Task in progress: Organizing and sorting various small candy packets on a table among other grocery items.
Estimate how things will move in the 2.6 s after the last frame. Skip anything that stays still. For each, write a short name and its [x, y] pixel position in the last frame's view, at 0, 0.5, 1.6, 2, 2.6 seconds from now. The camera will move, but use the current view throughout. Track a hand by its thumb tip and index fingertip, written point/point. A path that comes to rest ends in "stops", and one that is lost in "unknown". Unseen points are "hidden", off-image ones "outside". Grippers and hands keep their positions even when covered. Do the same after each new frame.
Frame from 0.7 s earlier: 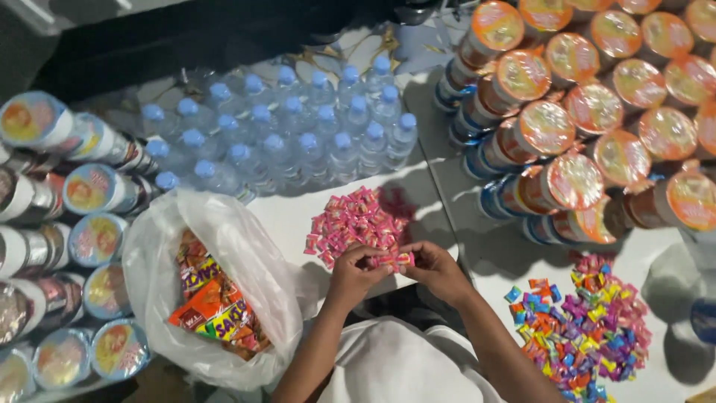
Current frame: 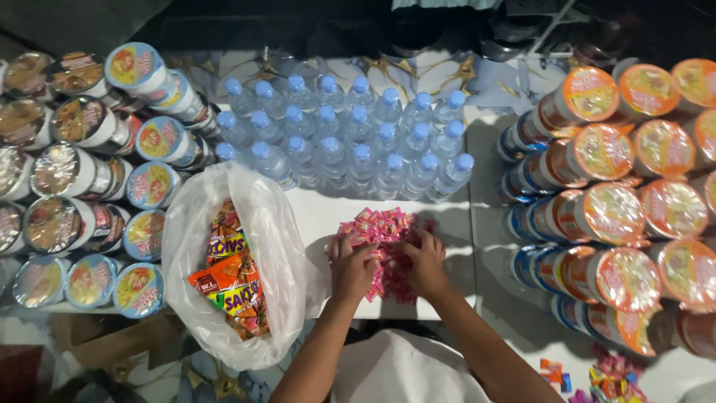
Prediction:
left hand: [377, 264]/[374, 250] [377, 267]/[369, 236] [415, 275]/[411, 236] [489, 362]/[506, 338] outside
right hand: [394, 266]/[398, 248] [383, 272]/[390, 236] [417, 285]/[449, 250] [494, 382]/[542, 358] outside

